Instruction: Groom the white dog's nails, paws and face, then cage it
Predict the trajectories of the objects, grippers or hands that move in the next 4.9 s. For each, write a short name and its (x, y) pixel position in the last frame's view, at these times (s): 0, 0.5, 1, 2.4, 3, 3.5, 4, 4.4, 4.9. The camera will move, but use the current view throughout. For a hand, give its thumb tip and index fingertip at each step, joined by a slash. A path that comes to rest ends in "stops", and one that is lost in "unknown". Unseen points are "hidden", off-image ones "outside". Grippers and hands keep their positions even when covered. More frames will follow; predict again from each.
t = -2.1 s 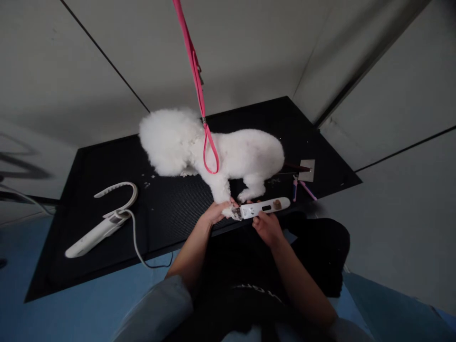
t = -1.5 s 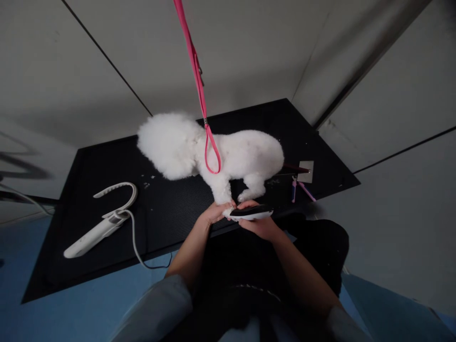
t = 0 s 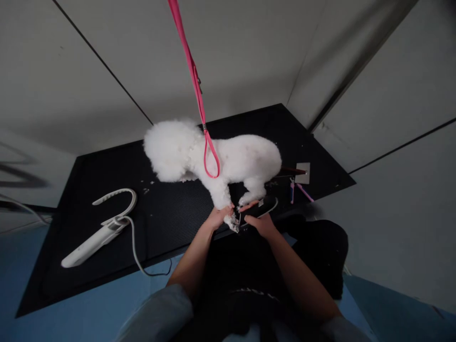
white and black pet clipper: (250, 208) (244, 207) (249, 203) (264, 208) (276, 221) (279, 221) (283, 214) (286, 218) (284, 220)
fluffy white dog: (216, 159) (215, 159) (215, 158) (218, 158) (209, 133) (211, 119) (219, 127) (225, 134) (227, 132)
left hand: (232, 206)/(233, 207) (234, 205)/(233, 207) (234, 206)/(233, 207) (231, 204)/(228, 203) (257, 158)/(256, 159) (248, 161)/(247, 169) unknown

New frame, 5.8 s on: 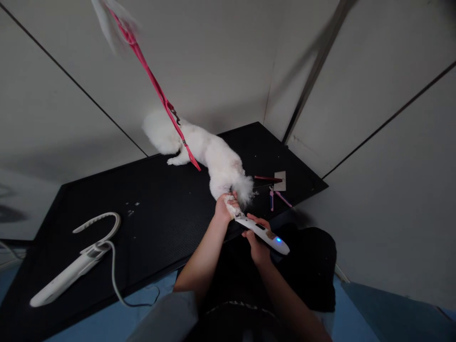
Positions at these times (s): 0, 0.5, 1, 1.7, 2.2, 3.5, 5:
white and black pet clipper: (262, 233) (258, 239) (264, 228) (262, 222) (257, 233) (245, 225) hidden
fluffy white dog: (205, 149) (206, 150) (206, 151) (206, 150) (206, 153) (206, 155) (207, 161)
left hand: (232, 195)/(230, 195) (234, 195)/(234, 193) (230, 193)/(228, 193) (230, 192)/(228, 192) (229, 195)/(227, 193) (228, 207)/(225, 205) (212, 205)/(208, 204)
right hand: (247, 230)/(256, 224) (241, 233)/(250, 223) (249, 223)/(257, 216) (252, 222)/(252, 214) (247, 231)/(249, 218) (239, 234)/(236, 225) unknown

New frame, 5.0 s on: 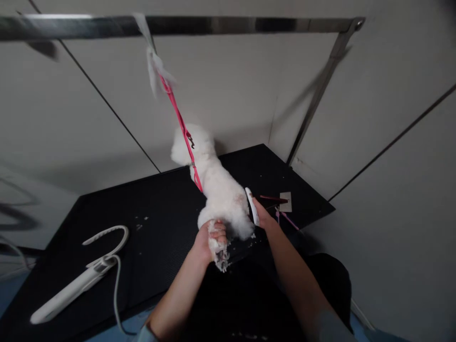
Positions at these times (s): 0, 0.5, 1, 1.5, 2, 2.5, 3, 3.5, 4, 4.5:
white and black pet clipper: hidden (245, 231) (270, 261) (278, 287) outside (307, 331) outside (295, 326) (294, 332) (290, 321)
fluffy white dog: (216, 181) (218, 177) (230, 180) (228, 180) (233, 184) (244, 179) (246, 178) stops
left hand: (219, 224)/(215, 223) (211, 224)/(215, 227) (255, 228)/(251, 230) (253, 238)/(249, 241) (260, 232)/(258, 231) (268, 230)/(264, 228) (271, 224)/(264, 223) (273, 221)/(267, 221) stops

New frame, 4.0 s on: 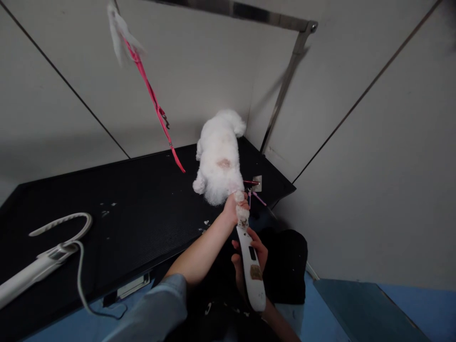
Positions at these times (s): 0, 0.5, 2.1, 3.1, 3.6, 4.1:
white and black pet clipper: (252, 266) (250, 262) hidden (235, 257) (240, 255) (247, 261)

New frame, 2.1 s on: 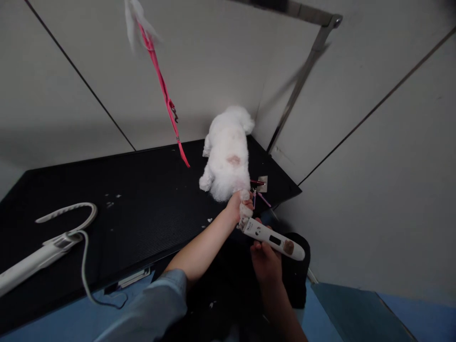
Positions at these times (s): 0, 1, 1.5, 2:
white and black pet clipper: hidden (241, 260) (245, 258) (252, 264)

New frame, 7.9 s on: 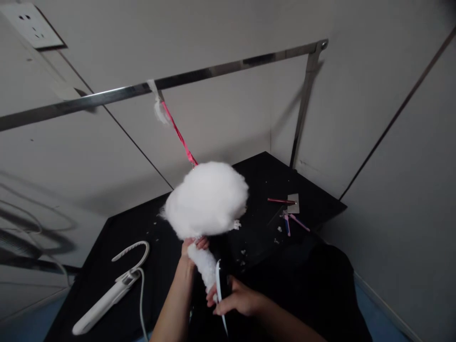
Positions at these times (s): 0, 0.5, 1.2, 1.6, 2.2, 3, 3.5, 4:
white and black pet clipper: (222, 294) (238, 309) (280, 281) (282, 314) (271, 298) (271, 298) (287, 308) (286, 293)
fluffy white dog: (200, 206) (210, 224) (211, 216) (215, 214) stops
left hand: (197, 236)/(194, 241) (210, 257)/(213, 260) (257, 233)/(252, 234) stops
right hand: (218, 315)/(211, 301) (233, 340)/(233, 331) (278, 270)/(267, 271) (263, 298)/(274, 285) (257, 283)/(264, 273) (260, 291)/(262, 276) (268, 290)/(273, 275) (270, 282)/(275, 268)

